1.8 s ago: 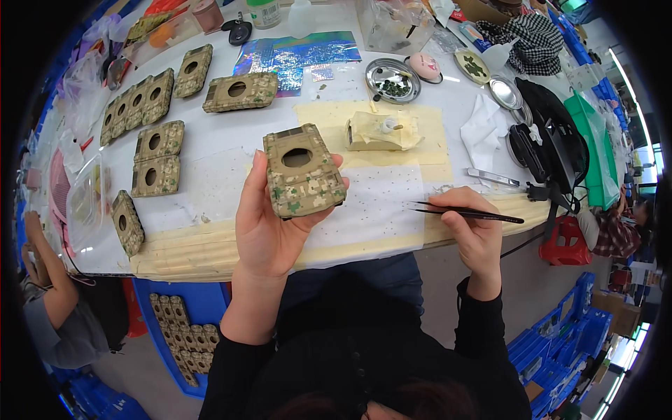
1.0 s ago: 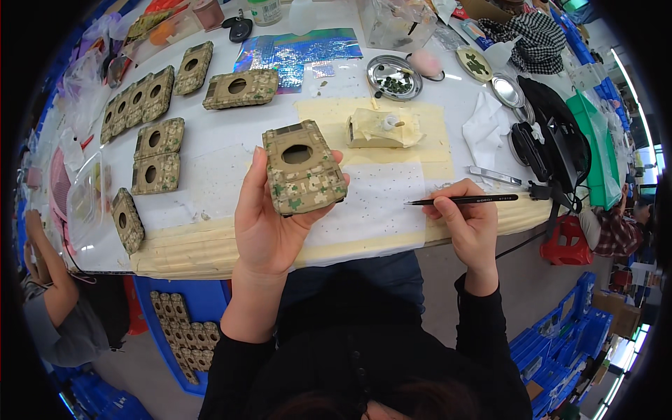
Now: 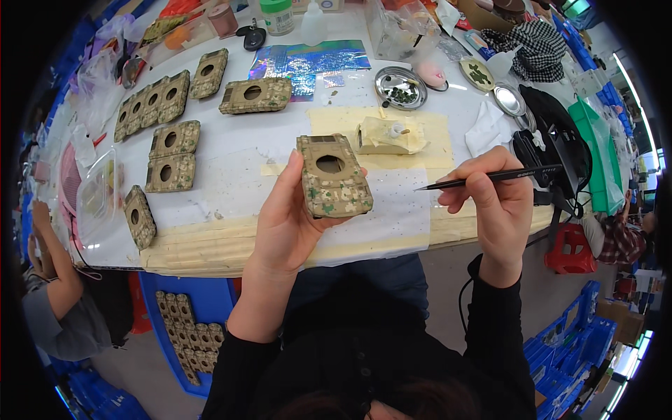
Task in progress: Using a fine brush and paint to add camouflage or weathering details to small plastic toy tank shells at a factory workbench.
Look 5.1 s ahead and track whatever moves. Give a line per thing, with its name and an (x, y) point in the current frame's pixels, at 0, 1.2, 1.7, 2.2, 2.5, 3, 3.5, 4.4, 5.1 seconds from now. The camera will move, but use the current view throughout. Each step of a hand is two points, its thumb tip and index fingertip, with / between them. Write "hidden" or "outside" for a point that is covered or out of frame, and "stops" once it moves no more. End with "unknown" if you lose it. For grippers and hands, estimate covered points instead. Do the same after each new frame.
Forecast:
black tweezers: (489, 177) (426, 144) (428, 148) (429, 150) (430, 151) (429, 154) (430, 159) (485, 160) (463, 159)
thin applicator needle with taped handle: (404, 131) (404, 131) (404, 131) (404, 131) (404, 131) (404, 131) (404, 131) (404, 131) (417, 124)
left hand: (283, 155)/(338, 145) (294, 150)/(350, 150) (294, 150)/(351, 151) (292, 151)/(351, 151) (294, 152)/(351, 153) (295, 152)/(350, 151) (295, 152)/(349, 149) (285, 152)/(345, 149) (281, 151)/(337, 146)
right hand: (470, 176)/(463, 176) (374, 161)/(371, 162) (376, 165)/(373, 165) unknown

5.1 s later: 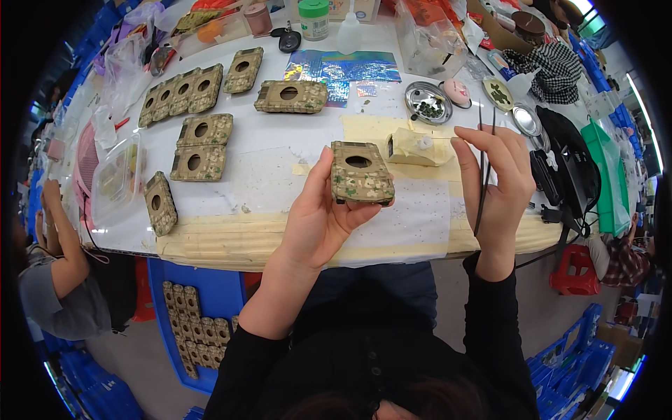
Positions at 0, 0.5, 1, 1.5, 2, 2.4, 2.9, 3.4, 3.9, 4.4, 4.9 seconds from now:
black tweezers: (484, 173) (453, 189) (459, 187) (464, 185) (455, 162) (483, 209) (474, 190) (467, 191) (466, 191) (468, 190) (467, 183)
thin applicator needle with taped handle: (445, 139) (405, 172) (412, 168) (419, 165) (430, 137) stops
right hand: (459, 146)/(467, 134) (411, 167)/(415, 161) unknown

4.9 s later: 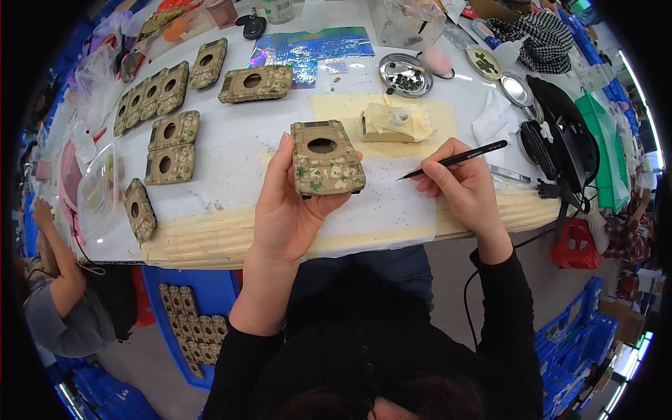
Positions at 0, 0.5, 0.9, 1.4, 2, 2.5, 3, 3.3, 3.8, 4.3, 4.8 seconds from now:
black tweezers: (454, 160) (455, 159) (442, 165) (441, 165) (441, 166) (465, 154) (455, 150) (446, 143) (437, 145) stops
right hand: (428, 164)/(429, 169) (426, 164)/(427, 163) (411, 171)/(413, 173) (411, 171)/(412, 174) (411, 170)/(412, 173) (436, 154)/(435, 156) (397, 160)/(399, 156) (386, 157)/(390, 152) (378, 163)/(381, 154) (377, 164)/(383, 153) (381, 160)/(388, 153)

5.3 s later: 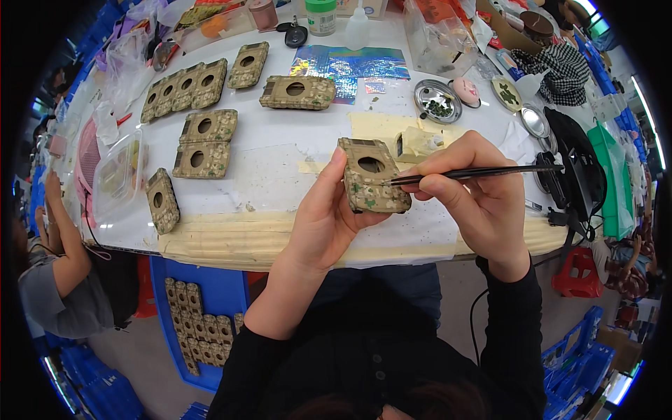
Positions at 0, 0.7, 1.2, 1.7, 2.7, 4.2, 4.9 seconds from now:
black tweezers: (472, 173) (474, 174) (475, 174) (474, 178) (475, 178) (487, 180) (483, 201)
thin applicator needle with taped handle: (442, 143) (442, 143) (442, 143) (442, 143) (442, 143) (449, 143) (438, 168)
right hand: (423, 185)/(427, 177) (421, 184)/(426, 178) (422, 184)/(428, 178) (420, 188)/(425, 179) (420, 188)/(425, 179) (460, 148)/(468, 139) (449, 168)/(451, 161)

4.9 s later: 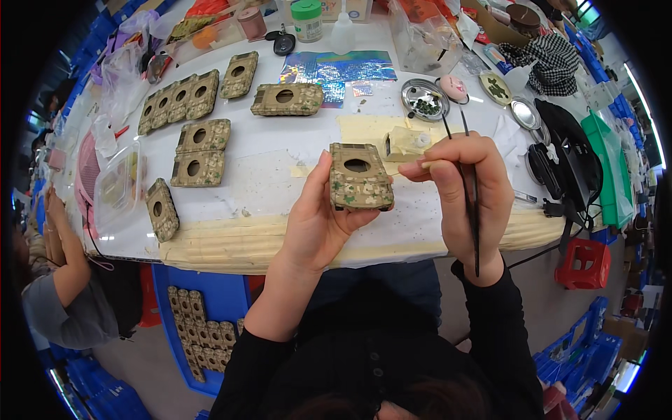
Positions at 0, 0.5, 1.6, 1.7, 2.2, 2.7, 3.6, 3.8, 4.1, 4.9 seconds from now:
camouflage toy tank shell: (360, 176) hidden (350, 175) (350, 174) (344, 177) stops
black tweezers: (469, 194) (455, 193) (459, 166) (454, 168) (489, 197) (478, 174) stops
thin applicator needle with taped handle: (423, 165) (405, 170) (431, 134) (427, 137) stops
right hand: (433, 164)/(435, 157) (420, 162)/(418, 158) (438, 136)/(446, 132) (435, 139)/(441, 128) (461, 200)/(462, 181) (454, 178)/(450, 178) stops

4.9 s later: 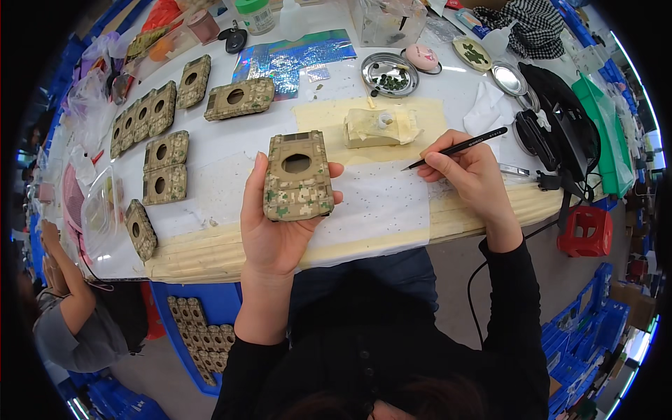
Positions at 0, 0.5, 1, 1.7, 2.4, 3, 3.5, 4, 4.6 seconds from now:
camouflage toy tank shell: (298, 175) (298, 176) (299, 176) (300, 176) (304, 197) (298, 209) (344, 197) (333, 195) (331, 198)
black tweezers: (457, 147) (457, 147) (456, 146) (458, 146) (444, 138) (450, 167) (438, 196) (419, 224) (415, 227)
left hand: (253, 159)/(309, 143) (253, 158)/(309, 143) (254, 159)/(310, 144) (254, 157)/(309, 142) (257, 165)/(323, 136) (248, 174)/(319, 136) (314, 179)/(342, 167) (335, 190)/(343, 178) (335, 190)/(340, 181)
right hand: (430, 155)/(428, 158) (432, 152)/(428, 155) (429, 152)/(426, 154) (433, 150)/(429, 154) (417, 132)/(407, 134) (402, 167)/(408, 148) (384, 201)/(397, 167) (359, 228)/(377, 191) (357, 232)/(373, 194)

